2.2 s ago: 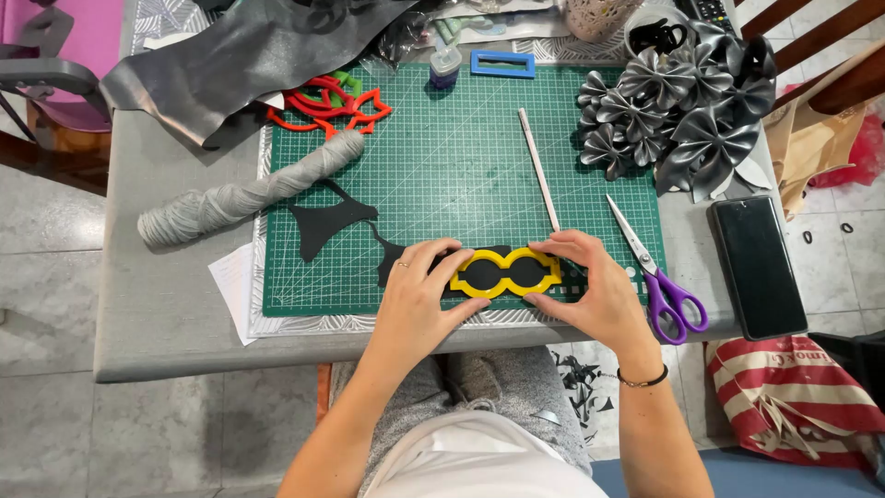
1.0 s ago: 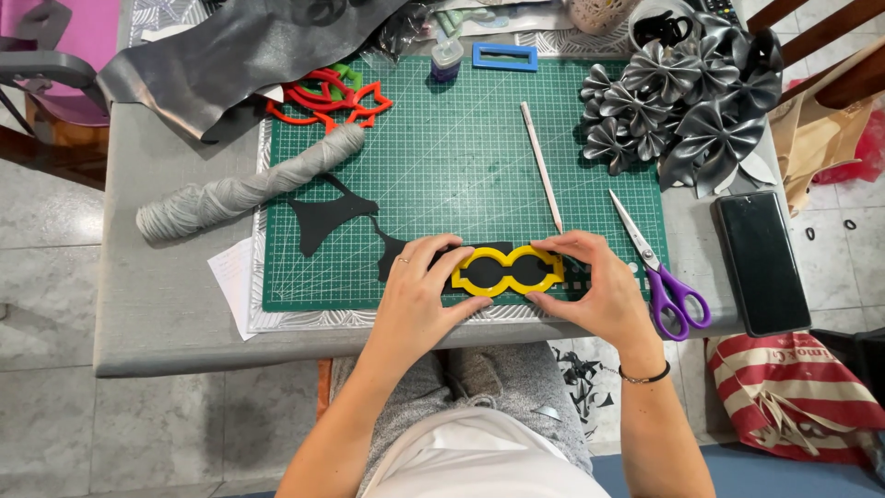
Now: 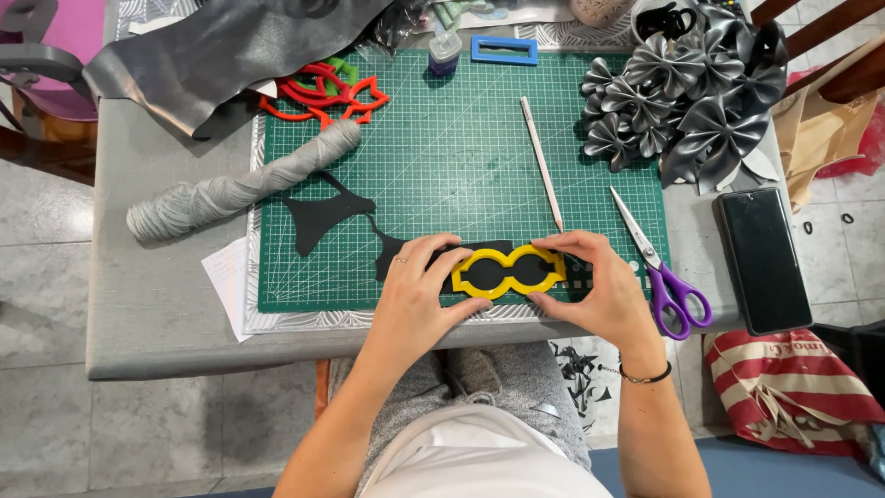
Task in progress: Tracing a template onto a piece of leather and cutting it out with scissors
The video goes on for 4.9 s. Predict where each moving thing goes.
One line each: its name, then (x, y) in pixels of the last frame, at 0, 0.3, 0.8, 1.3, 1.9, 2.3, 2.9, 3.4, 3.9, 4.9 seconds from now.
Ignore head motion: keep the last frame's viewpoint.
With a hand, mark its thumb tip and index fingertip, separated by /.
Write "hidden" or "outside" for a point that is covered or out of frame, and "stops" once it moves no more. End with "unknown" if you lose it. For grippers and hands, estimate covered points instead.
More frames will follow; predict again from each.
yellow bow template: (507, 271) (508, 271) (505, 272) (506, 274) (505, 277) (497, 275) (494, 274) (490, 274) (487, 275) (496, 276)
white pencil: (541, 163) (541, 163) (541, 163) (541, 163) (593, 199) (551, 283) (544, 283) (542, 269) (543, 261) (537, 212)
right hand: (527, 296)/(555, 243) (528, 296)/(557, 245) (527, 295)/(553, 245) (542, 256)/(554, 219) (545, 235)/(562, 213) (498, 274)/(524, 279) (498, 270)/(520, 275) (492, 269)/(514, 271) (498, 261)/(516, 266) (507, 243)/(520, 236)

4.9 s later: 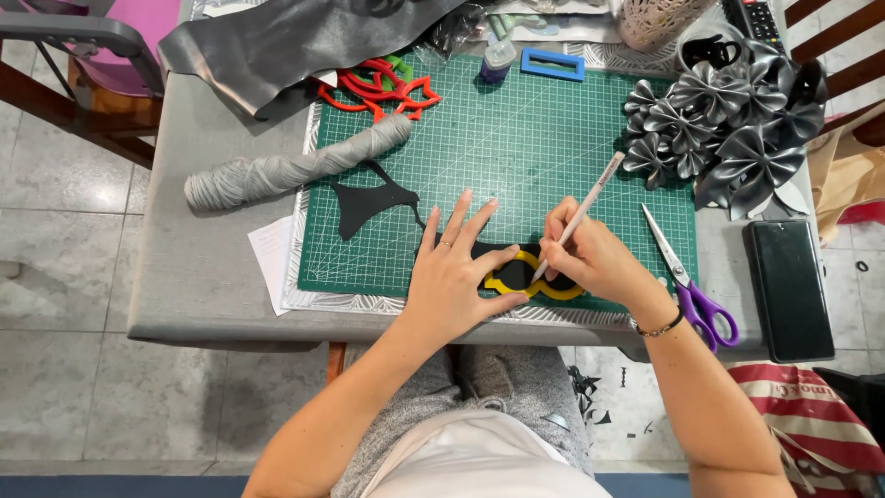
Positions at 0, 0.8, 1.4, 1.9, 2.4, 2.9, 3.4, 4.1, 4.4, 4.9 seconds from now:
yellow bow template: (532, 275) (527, 278) (525, 280) (535, 274) (527, 274) (536, 275) (538, 274) (539, 275) (541, 276) (553, 276)
white pencil: (578, 217) (574, 247) (581, 253) (596, 296) (586, 284) (601, 297) (615, 295) (625, 282) (621, 291) (610, 289)
left hand: (532, 298)/(516, 251) (530, 294)/(517, 250) (528, 297)/(517, 251) (533, 297)/(519, 251) (529, 295)/(518, 252) (530, 296)/(519, 253) (531, 296)/(519, 252) (534, 298)/(520, 252) (533, 301)/(520, 252) (556, 297)/(552, 254)
right hand: (544, 245)/(557, 239) (526, 260)/(545, 258) (532, 255)/(549, 258) (550, 269)/(568, 285) (527, 264)/(546, 273) (554, 270)/(571, 285) (567, 269)/(583, 283) (575, 260)/(590, 273) (576, 274)/(579, 253) (564, 293)/(575, 262)

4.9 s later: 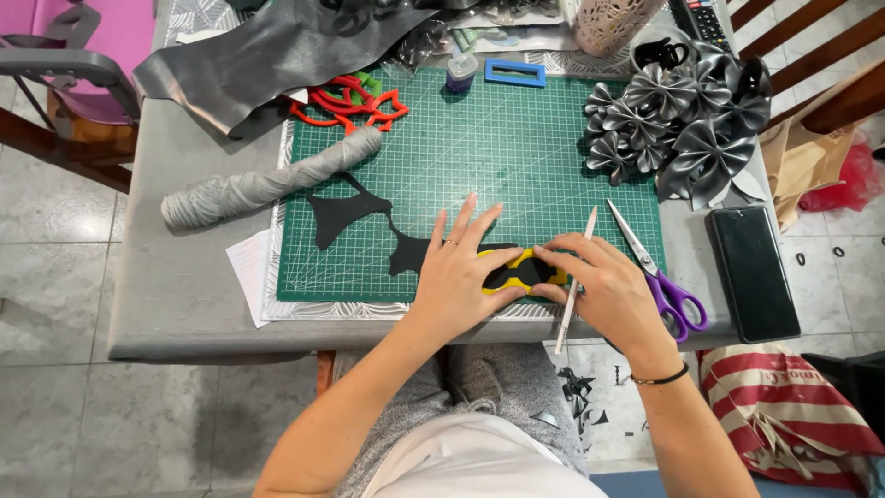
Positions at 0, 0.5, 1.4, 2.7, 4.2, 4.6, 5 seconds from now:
white pencil: (575, 279) (615, 280) (584, 245) (595, 248) (611, 282) (618, 278) (610, 284)
right hand: (534, 287)/(542, 257) (588, 266)/(571, 237) (529, 259)/(547, 257) (546, 251)/(562, 254) (562, 265)/(574, 272) (569, 263)/(585, 270) (563, 262)/(574, 275)

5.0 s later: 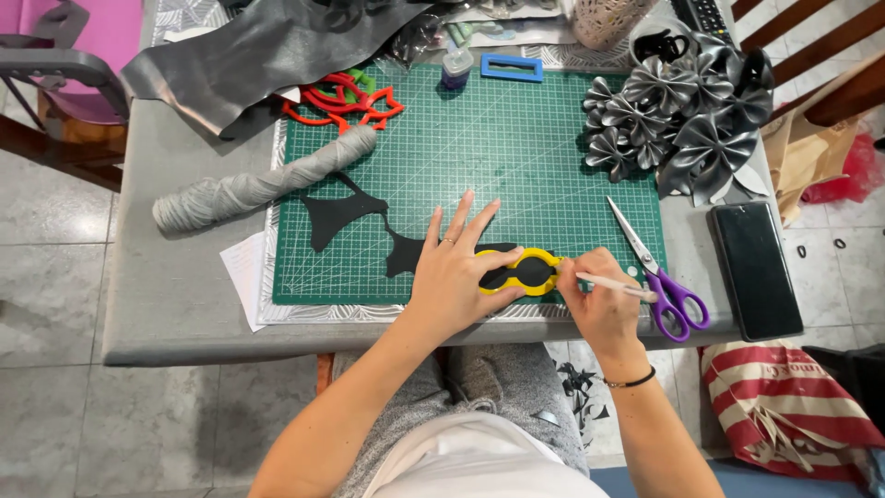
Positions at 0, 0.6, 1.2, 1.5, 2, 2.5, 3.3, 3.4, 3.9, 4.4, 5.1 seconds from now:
yellow bow template: (517, 271) (517, 271) (516, 272) (514, 272) (514, 273) (515, 273) (517, 274) (517, 275) (524, 258) (519, 194) (506, 196)
white pencil: (611, 284) (617, 253) (624, 248) (606, 252) (588, 252) (587, 218) (606, 269) (599, 281) (583, 271) (555, 235) (650, 297)
left hand: (524, 290)/(521, 251) (525, 290)/(520, 251) (525, 290)/(520, 252) (524, 291)/(519, 252) (520, 292)/(520, 252) (524, 292)/(519, 254) (522, 298)/(522, 250) (523, 303)/(521, 238) (432, 313)/(431, 288) (415, 310)/(410, 297) (412, 310)/(410, 300)
right hand: (564, 262)/(574, 274) (570, 255)/(586, 263) (572, 251)/(587, 259) (554, 264)/(570, 267) (531, 264)/(549, 265) (549, 249)/(561, 248) (574, 239)/(570, 232) (569, 248)/(551, 240) (528, 277)/(547, 230) (519, 219)/(551, 182) (626, 256)/(624, 253)

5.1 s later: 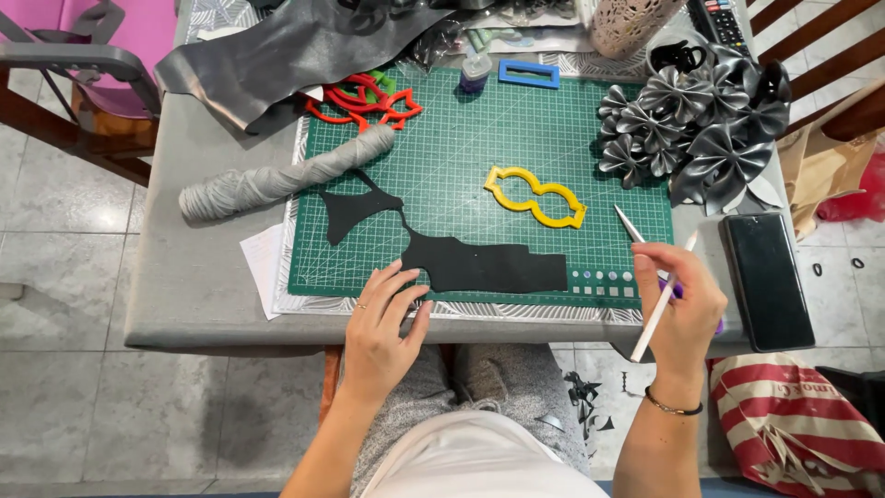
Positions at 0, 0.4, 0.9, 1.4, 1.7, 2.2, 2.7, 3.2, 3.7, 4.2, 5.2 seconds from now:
white pencil: (664, 296) (581, 308) (561, 297) (579, 295) (576, 293) (525, 196) (411, 93) (414, 74) (429, 106) (542, 123) (597, 221)
black leather scrap: (467, 264) (467, 264) (464, 257) (466, 261) (465, 258) (451, 256) stops
small red ribbon-tail template: (390, 112) (390, 112) (390, 112) (390, 112) (390, 112) (390, 112) (390, 112) (390, 112) (390, 113) (487, 115) (500, 138)
long red bow template: (343, 108) (343, 108) (343, 108) (343, 108) (343, 108) (343, 108) (343, 108) (343, 108) (348, 106) (362, 115) (401, 127)
shiny grey leather sheet: (295, 54) (295, 54) (295, 54) (295, 54) (295, 54) (295, 46) (279, 30) (270, 29) (287, 41) (282, 43) (283, 49)
left hand: (427, 300)/(425, 291) (463, 319)/(455, 294) (509, 333)/(498, 277) (365, 163)/(361, 138) (374, 159)/(360, 140) (311, 107)/(323, 111) (274, 98)/(295, 48) (249, 107)/(284, 35) (328, 118)/(322, 107) (337, 118)/(327, 119) (380, 145)/(367, 113)
right hand: (640, 255)/(638, 253) (550, 283)/(536, 264) (516, 285)/(511, 273) (539, 271)/(546, 247) (539, 273)/(546, 252) (478, 194)/(478, 181) (369, 117)/(375, 86) (386, 72)/(391, 66) (403, 120)/(400, 93) (503, 138)/(509, 109) (552, 204)/(554, 187)

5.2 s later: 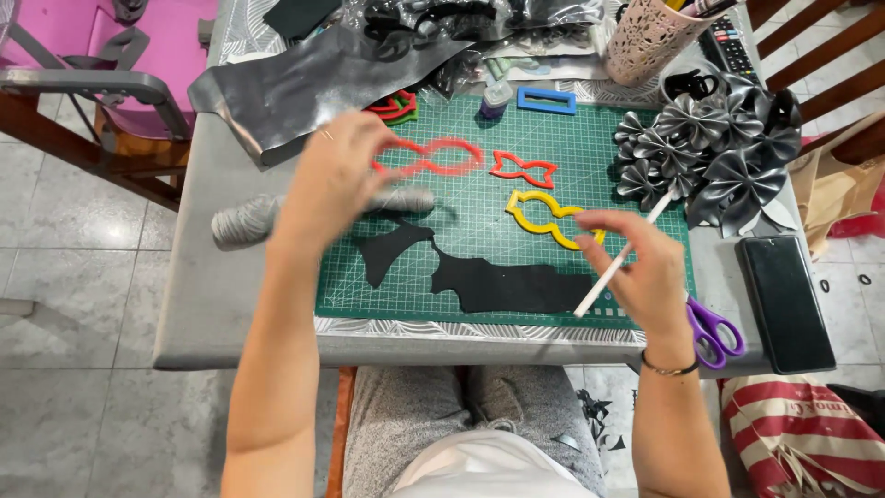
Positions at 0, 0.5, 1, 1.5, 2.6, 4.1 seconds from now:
white pencil: (624, 253) (562, 284) (560, 279) (555, 279) stops
long red bow template: (426, 156) (491, 278) (486, 277) (483, 275) stops
left hand: (406, 174)/(394, 144) (476, 295)/(464, 253) (473, 289)/(448, 254) stops
right hand: (579, 235)/(579, 218) (513, 291)/(515, 262) (511, 291)/(511, 261) (504, 288)/(507, 260) (500, 288)/(503, 259) (498, 284)/(504, 253)

